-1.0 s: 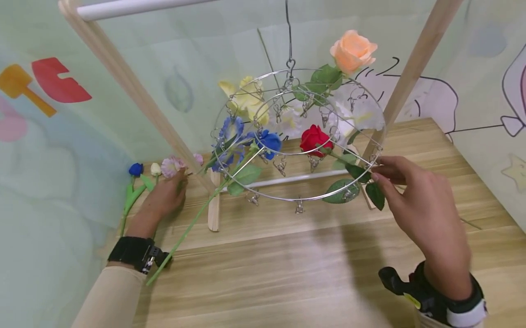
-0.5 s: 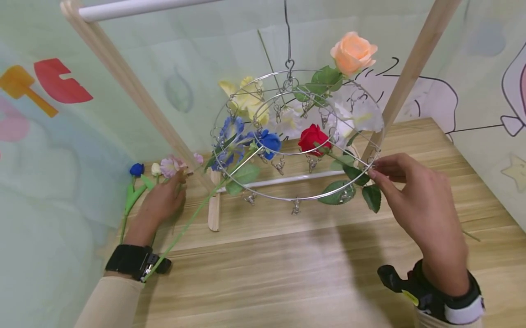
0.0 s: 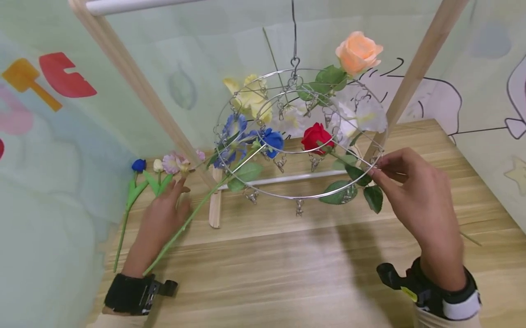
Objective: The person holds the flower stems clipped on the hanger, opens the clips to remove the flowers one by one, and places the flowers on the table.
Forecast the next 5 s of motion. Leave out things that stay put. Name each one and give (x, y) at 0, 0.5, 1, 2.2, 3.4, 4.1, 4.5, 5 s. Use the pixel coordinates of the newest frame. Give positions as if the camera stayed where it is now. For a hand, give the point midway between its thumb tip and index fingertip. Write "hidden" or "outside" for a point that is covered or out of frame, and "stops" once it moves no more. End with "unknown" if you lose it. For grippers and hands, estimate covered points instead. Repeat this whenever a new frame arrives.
red rose: (317, 139) (317, 139) (317, 139) (317, 139) (310, 148) (308, 169) (290, 192) (259, 197)
left hand: (179, 187) (218, 215) (265, 223) (324, 178) (334, 173) (326, 191) (310, 214) (279, 219)
right hand: (364, 169) (362, 168) (359, 167) (349, 172) (349, 174) (351, 176) (354, 171) (358, 167)

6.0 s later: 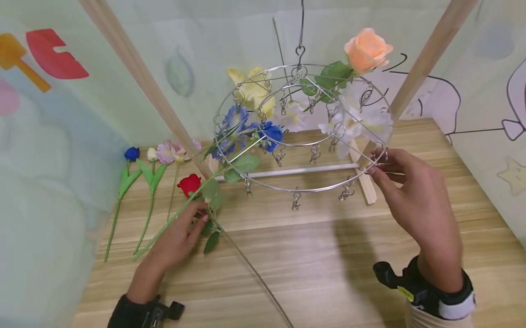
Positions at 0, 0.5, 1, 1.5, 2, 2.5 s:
red rose: (190, 185) (176, 177) (170, 152) (191, 142) (202, 144) (204, 146)
left hand: (201, 212) (176, 207) (165, 178) (178, 165) (189, 162) (193, 166)
right hand: (360, 164) (359, 162) (360, 160) (363, 157) (367, 153) (391, 148)

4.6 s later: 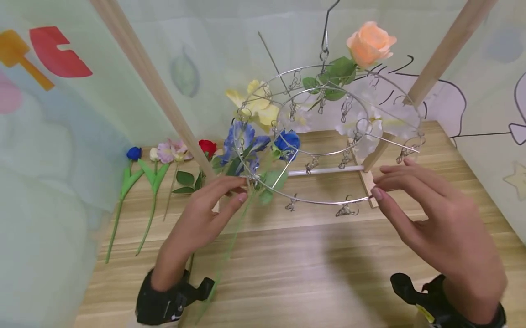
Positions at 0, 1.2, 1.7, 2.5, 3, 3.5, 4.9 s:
round metal clip hanger: (326, 132) (331, 132) (331, 129) (335, 127) (337, 127) (337, 124) (329, 127)
long-stemmed blue rose: (287, 145) (280, 161) (259, 171) (249, 191) (255, 191) (252, 182) hidden
left hand: (238, 191) (287, 221) (293, 213) (299, 214) (297, 216) (285, 212) (277, 218)
right hand: (365, 193) (398, 165) (379, 251) (306, 223) (292, 209) (294, 205) (298, 209)

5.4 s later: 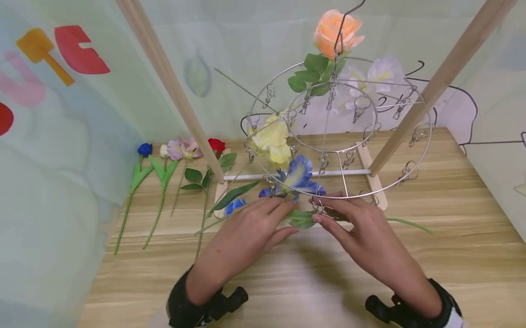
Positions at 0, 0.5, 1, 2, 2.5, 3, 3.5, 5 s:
long-stemmed blue rose: (236, 207) (240, 203) (244, 201) (231, 220) (239, 214) (236, 201) (238, 198) hidden
left hand: (287, 216) (288, 217) (287, 222) (284, 231) (281, 221) (273, 207) (261, 202) (270, 194)
right hand: (304, 210) (303, 210) (303, 216) (305, 210) (306, 204) (307, 204) (308, 204) (313, 201)

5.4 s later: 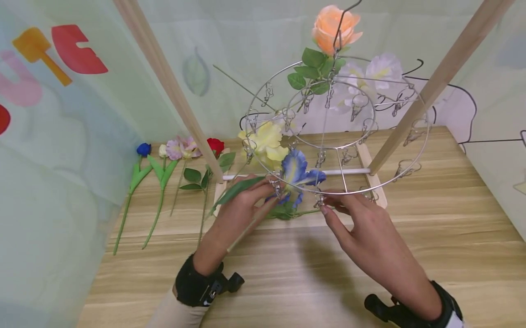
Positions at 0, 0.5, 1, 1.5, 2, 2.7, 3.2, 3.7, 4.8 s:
round metal clip hanger: (337, 126) (336, 127) (337, 129) (335, 128) (332, 127) (329, 128) (327, 129) (323, 131) (321, 129)
blue iris: (297, 175) (284, 181) (276, 169) (271, 169) (268, 176) (274, 184) (274, 185) (277, 190) (250, 253)
left hand: (273, 193) (273, 194) (270, 195) (276, 200) (282, 200) (289, 211) (286, 215) (290, 214) (269, 244)
right hand: (311, 202) (309, 208) (327, 213) (323, 229) (300, 229) (295, 207) (291, 209) (295, 209) (300, 201)

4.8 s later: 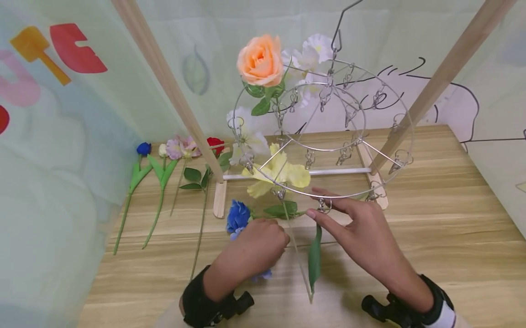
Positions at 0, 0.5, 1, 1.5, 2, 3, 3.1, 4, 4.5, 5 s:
round metal clip hanger: (322, 128) (322, 128) (321, 129) (322, 129) (322, 129) (325, 131) (325, 131) (325, 131) (328, 130) (333, 129)
blue iris: (251, 253) (251, 231) (240, 212) (241, 215) (241, 213) (256, 243) (256, 243) hidden hidden hidden
yellow iris: (276, 172) (276, 172) (276, 172) (276, 172) (276, 172) (276, 172) (276, 172) (279, 177) (294, 185) (312, 178)
left hand: (270, 244) (260, 216) (261, 221) (259, 225) (261, 224) (271, 212) (272, 212) (275, 204) (285, 205) (293, 209)
right hand: (300, 201) (300, 202) (301, 202) (301, 201) (299, 201) (301, 198) (301, 197) (297, 206) (298, 228) (297, 221)

